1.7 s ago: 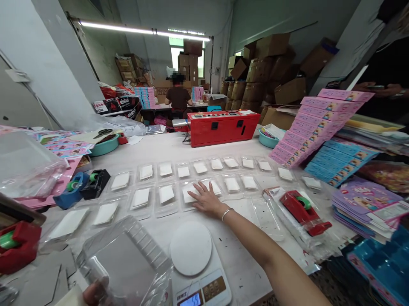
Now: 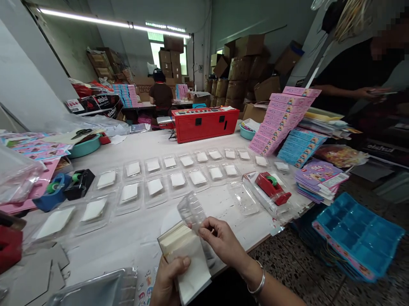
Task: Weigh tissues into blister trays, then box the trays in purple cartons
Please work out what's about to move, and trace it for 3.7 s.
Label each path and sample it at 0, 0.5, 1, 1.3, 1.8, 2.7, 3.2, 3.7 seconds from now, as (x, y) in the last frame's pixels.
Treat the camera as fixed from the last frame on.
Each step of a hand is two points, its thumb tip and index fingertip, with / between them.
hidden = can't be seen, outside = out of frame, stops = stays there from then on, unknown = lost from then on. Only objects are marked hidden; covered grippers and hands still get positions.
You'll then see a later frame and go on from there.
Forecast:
stack of white tissues: (185, 259) (180, 243) (170, 244) (190, 248) (184, 248) (77, 281) (139, 272) (188, 265)
thin stack of clear blister trays: (194, 219) (192, 215) (189, 217) (204, 214) (201, 215) (197, 210) (209, 213) (205, 230)
clear blister tray: hidden (216, 205) (222, 213) (214, 200) stops
left hand: (191, 256)/(185, 228) (181, 240)/(177, 219) (177, 243)/(174, 221) (195, 244)/(190, 223) (189, 244)/(184, 221) (84, 272)/(76, 249) unknown
right hand: (200, 230)/(200, 235) (216, 203)/(222, 213) (228, 200)/(225, 200) (203, 221)/(198, 230) (193, 217)/(205, 224) (205, 197)/(213, 205) (211, 204)/(214, 209) (203, 232)/(210, 234)

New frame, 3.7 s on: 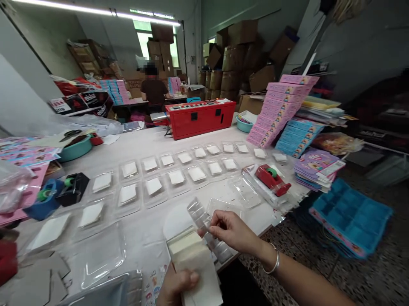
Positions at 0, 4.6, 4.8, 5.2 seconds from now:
stack of white tissues: (194, 265) hidden (129, 291) (145, 299)
thin stack of clear blister trays: (208, 228) hidden (159, 237) (168, 238)
right hand: (206, 230)/(213, 231) (211, 196)/(214, 191) (210, 207)/(205, 202) (203, 208)/(200, 208)

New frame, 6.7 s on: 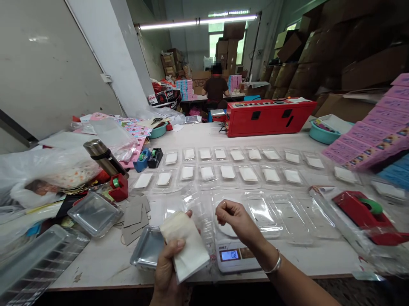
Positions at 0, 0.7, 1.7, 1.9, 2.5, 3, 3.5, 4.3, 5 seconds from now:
stack of white tissues: (185, 245) (99, 277) (202, 250) (196, 249) (192, 241) (110, 258) (50, 295) outside outside
thin stack of clear blister trays: (190, 217) (109, 221) (211, 212) (205, 211) (193, 209) (107, 215) (60, 256) (49, 294) outside
clear blister tray: (176, 205) (176, 205) (176, 205) (176, 205) (176, 205) (176, 205) (176, 205) (158, 210) hidden
clear blister tray: (208, 212) (191, 208) (180, 210) stops
clear blister tray: hidden hidden hidden hidden (211, 198) (219, 193) (204, 209) stops
left hand: (183, 241)/(184, 214) (93, 273)/(100, 242) (202, 248)/(203, 217) (196, 246)/(197, 215) (192, 238)/(190, 211) (109, 251)/(113, 228) (57, 294)/(60, 260) outside outside
right hand: (216, 207)/(222, 217) (199, 204)/(196, 195) (209, 223)/(225, 231) (205, 221)/(225, 226) (203, 219)/(216, 223) (229, 191)/(234, 197) (214, 207)/(213, 199) (161, 219)/(159, 223) (163, 184)/(163, 182)

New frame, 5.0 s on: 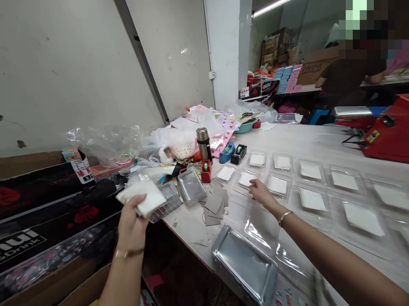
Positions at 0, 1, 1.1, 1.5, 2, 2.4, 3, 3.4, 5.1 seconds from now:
stack of white tissues: (142, 196) (170, 244) (169, 235) (169, 231) (177, 229) (174, 210) (194, 261) (251, 283) hidden
thick grey-looking stack of blister trays: (244, 263) (240, 263) (236, 262) (233, 262) (230, 259) (210, 246) (185, 219) stops
clear blister tray: hidden (189, 222) (189, 216) (190, 214) (194, 195) (192, 190) (241, 272) outside (235, 254)
left hand: (149, 195)/(142, 182) (171, 243)/(169, 224) (171, 238)/(166, 222) (171, 232)/(170, 215) (179, 229)/(182, 208) (174, 213)/(180, 192) (186, 267)/(204, 234) (252, 277)/(269, 257) unknown
right hand: (247, 187)/(245, 183) outside/(241, 270) outside/(239, 278) outside/(237, 278) outside/(233, 275) (222, 294)/(212, 259) (294, 261)/(272, 255) outside (250, 265)/(253, 256)

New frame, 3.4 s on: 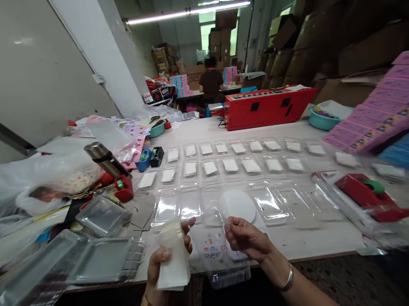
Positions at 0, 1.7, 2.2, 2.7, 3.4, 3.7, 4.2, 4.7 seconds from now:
stack of white tissues: (173, 257) hidden hidden (179, 276) (274, 244) (274, 243) (272, 241) (269, 244)
clear blister tray: (227, 248) (169, 245) (160, 239) stops
right hand: (230, 228)/(231, 233) (182, 243)/(185, 234) (210, 217)/(209, 197) (219, 220)/(216, 210) (278, 235)/(277, 232) (291, 257)/(283, 235) (290, 253)/(286, 260) (279, 248)/(281, 257)

